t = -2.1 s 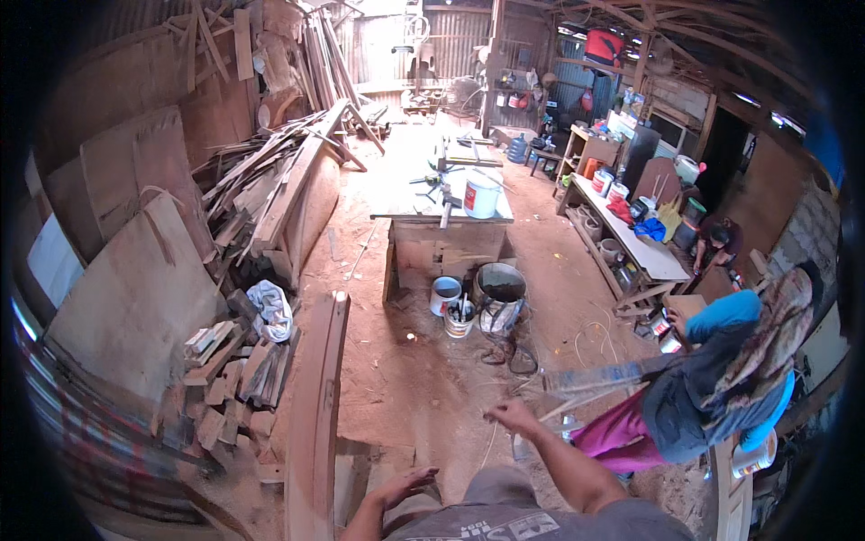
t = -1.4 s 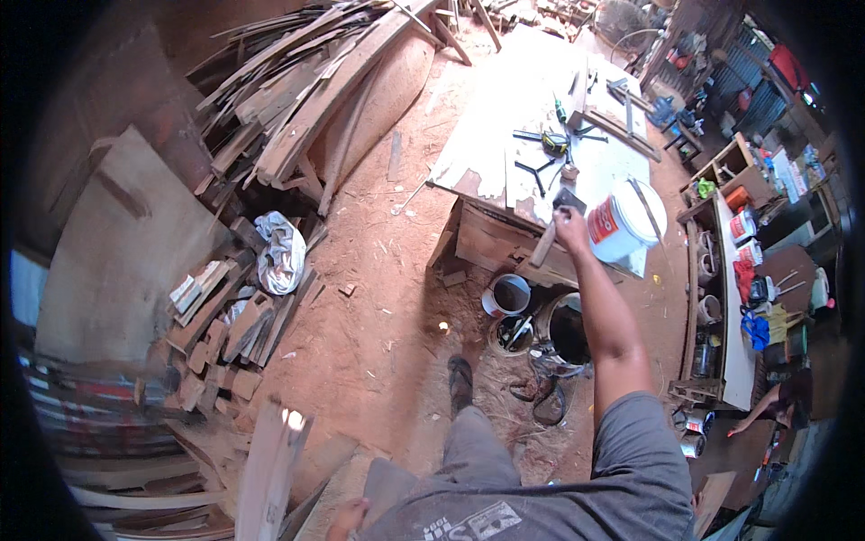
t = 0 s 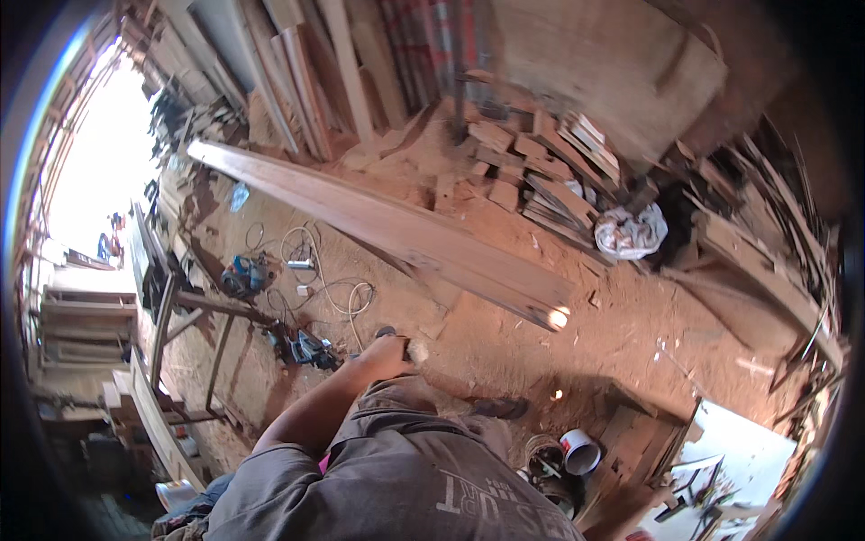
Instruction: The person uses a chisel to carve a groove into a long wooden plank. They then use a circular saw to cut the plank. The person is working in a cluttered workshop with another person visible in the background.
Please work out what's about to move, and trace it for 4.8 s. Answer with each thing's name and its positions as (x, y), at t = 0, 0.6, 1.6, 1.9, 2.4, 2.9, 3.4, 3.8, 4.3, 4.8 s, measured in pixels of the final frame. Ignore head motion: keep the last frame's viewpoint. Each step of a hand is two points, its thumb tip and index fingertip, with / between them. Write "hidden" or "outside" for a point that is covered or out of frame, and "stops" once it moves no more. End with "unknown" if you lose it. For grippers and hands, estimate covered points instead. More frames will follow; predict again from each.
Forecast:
steel hatchet with wooden handle: hidden (330, 165) (193, 153) (188, 146) (194, 144) (190, 145) (166, 153) (160, 150) (160, 151) (173, 144)
chisel with frayed wooden handle: (415, 352) (272, 300) (187, 253) (181, 223) (204, 172) (221, 169) (248, 181) (254, 192) (253, 208) (233, 239)
left hand: (405, 371)/(404, 355) (252, 291)/(247, 290) (172, 219)/(171, 222) (173, 192)/(173, 194) (178, 147)/(181, 143) (182, 143)/(188, 140) (187, 155)/(191, 154) (189, 163)/(193, 159) (187, 164)/(197, 165) (186, 168)/(193, 170)
right hand: (664, 474)/(650, 474) (358, 177)/(374, 180) (228, 174)/(241, 168) (219, 172)/(231, 169) (212, 172)/(221, 175) (210, 180)/(216, 186) (186, 186)/(186, 193) (174, 184)/(178, 190) (160, 165)/(164, 168) (171, 151)/(174, 156)

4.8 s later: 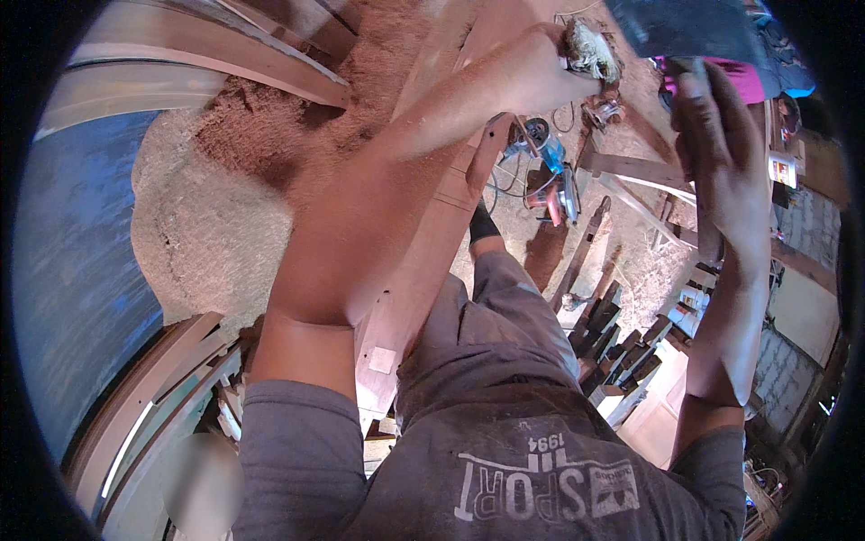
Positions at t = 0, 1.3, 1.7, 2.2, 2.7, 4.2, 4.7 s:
steel hatchet with wooden handle: (687, 30) (714, 88) (705, 103) (733, 78) (661, 79) (746, 95) (685, 119)
chisel with frayed wooden handle: (585, 51) (585, 53) (576, 64) (582, 68) (568, 79) (572, 91) (545, 95)
left hand: (604, 94)/(583, 68) (598, 101)/(572, 79) (601, 108)/(587, 81) (589, 103)/(586, 77) (577, 108)/(576, 88) (578, 130)/(572, 101) (576, 128)/(566, 97)
right hand: (686, 80)/(673, 70) (701, 134)/(688, 112) (695, 155)/(686, 131) (717, 124)/(698, 103) (666, 122)/(661, 106) (705, 137)/(693, 127) (666, 171)/(655, 137)

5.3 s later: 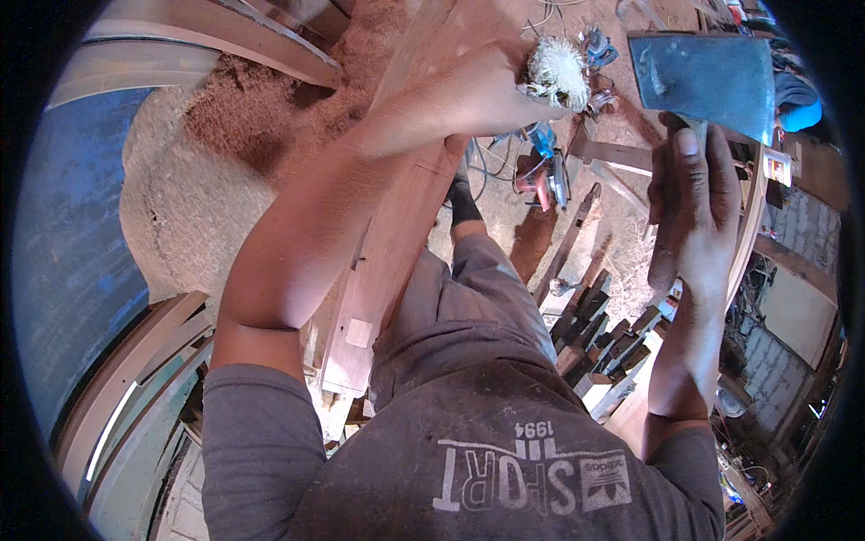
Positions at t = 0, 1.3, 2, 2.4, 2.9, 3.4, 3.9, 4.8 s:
steel hatchet with wooden handle: (700, 87) (722, 52) (710, 80) (717, 81) (709, 76) (646, 88) (708, 87) (695, 115)
chisel with frayed wooden handle: (554, 73) (547, 59) (544, 57) (549, 69) (557, 72) (547, 86) (539, 89) (548, 80)
left hand: (560, 115)/(548, 81) (557, 99)/(552, 75) (561, 97)/(542, 70) (560, 107)/(544, 75) (566, 110)/(551, 72) (570, 124)/(568, 90) (550, 127)/(546, 103) (566, 127)/(552, 87)
right hand: (689, 130)/(666, 117) (678, 102)/(662, 82) (693, 124)/(669, 102) (702, 121)/(682, 107) (697, 115)/(680, 108) (646, 134)/(638, 119) (664, 136)/(651, 119) (679, 150)/(659, 130)

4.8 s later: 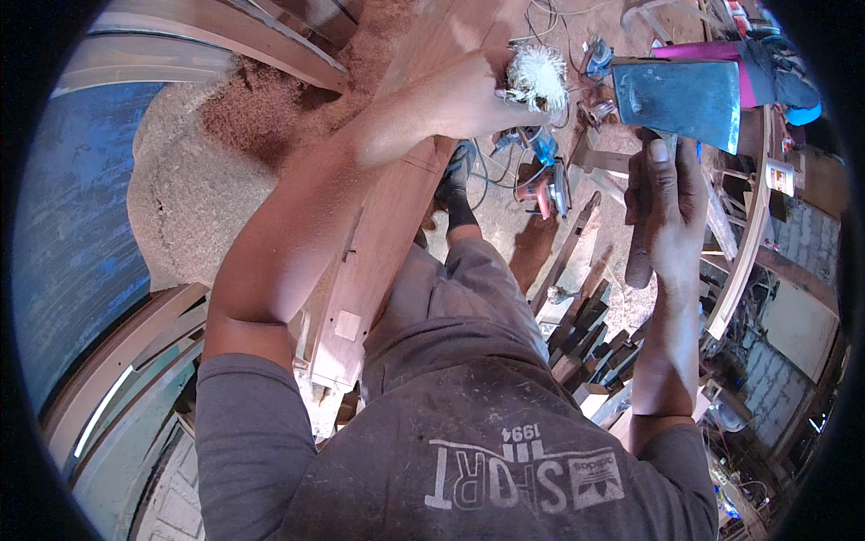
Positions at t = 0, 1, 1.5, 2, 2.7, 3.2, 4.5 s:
steel hatchet with wooden handle: (676, 104) (674, 75) (654, 104) (630, 130) (659, 95) (560, 55) (655, 6)
chisel with frayed wooden handle: (532, 78) (528, 79) (534, 105) (490, 123) (408, 77) (370, 53) (461, 62)
left hand: (549, 123)/(538, 86) (540, 115)/(532, 88) (541, 132)/(542, 107) (504, 145)/(513, 113) (458, 85)/(457, 74) (418, 51)/(411, 52) (513, 69)/(518, 51)
right hand: (659, 139)/(641, 123) (654, 119)/(633, 107) (616, 147)/(608, 142) (575, 182)/(584, 171) (640, 144)/(623, 117) (569, 130)/(566, 97) (701, 81)/(644, 54)

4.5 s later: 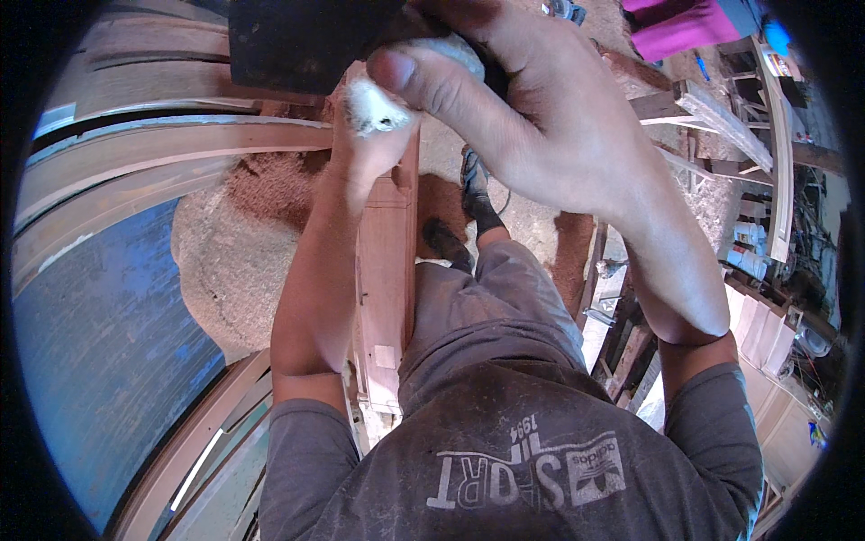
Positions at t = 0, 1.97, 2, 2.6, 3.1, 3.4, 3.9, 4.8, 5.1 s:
steel hatchet with wooden handle: (318, 41) (375, 133) (380, 131) (377, 164) (516, 40) (552, 42) outside (451, 27) outside
chisel with frayed wooden handle: (376, 108) hidden hidden (384, 191) (350, 61) (381, 20) (403, 19) (399, 78) (387, 23)
left hand: (424, 90)/(420, 71) (390, 136)/(387, 117) (384, 134)/(381, 116) (390, 147)/(382, 135) (380, 38)/(374, 43) (418, 8)/(407, 23) (438, 14)/(424, 21) (428, 67)/(414, 61) (421, 23)/(413, 35)
right hand: (383, 68)/(398, 56) (438, 163)/(435, 124) (439, 167)/(440, 131) (444, 188)/(445, 146) (517, 98)/(508, 95) (552, 83)/(540, 99) outside/(520, 9) (464, 49)/(479, 74) (504, 14)/(504, 46)

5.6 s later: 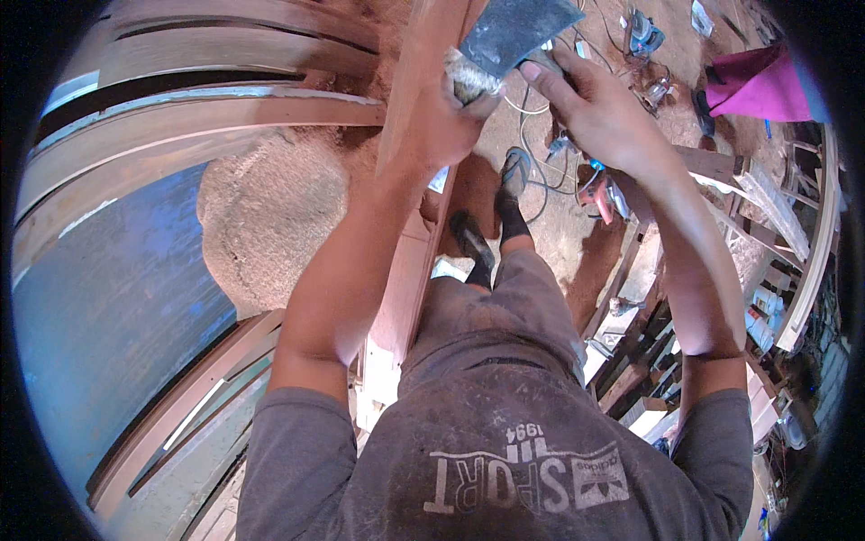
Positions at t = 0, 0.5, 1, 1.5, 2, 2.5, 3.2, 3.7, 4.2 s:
steel hatchet with wooden handle: (519, 31) (506, 61) (585, 141) (610, 191) (615, 210) (613, 213) (707, 263) (526, 244) (602, 221)
chisel with frayed wooden handle: (469, 84) (444, 116) (499, 280) (563, 282) (534, 216) (526, 242) (511, 241) (463, 225) (527, 269)
left hand: (506, 85)/(489, 50) (475, 120)/(459, 101) (478, 291)/(479, 232) (551, 270)/(552, 248) (552, 233)/(537, 200) (532, 248)/(522, 224) (520, 244)/(506, 228) (492, 244)/(475, 220) (521, 279)/(522, 254)
right hand: (527, 67)/(539, 66) (511, 104)/(525, 111) (580, 172)/(576, 187) (604, 219)/(599, 229) (604, 249)/(607, 258) (599, 260)/(601, 263) (622, 270)/(616, 262) (516, 283)/(527, 251) (560, 261)/(567, 243)

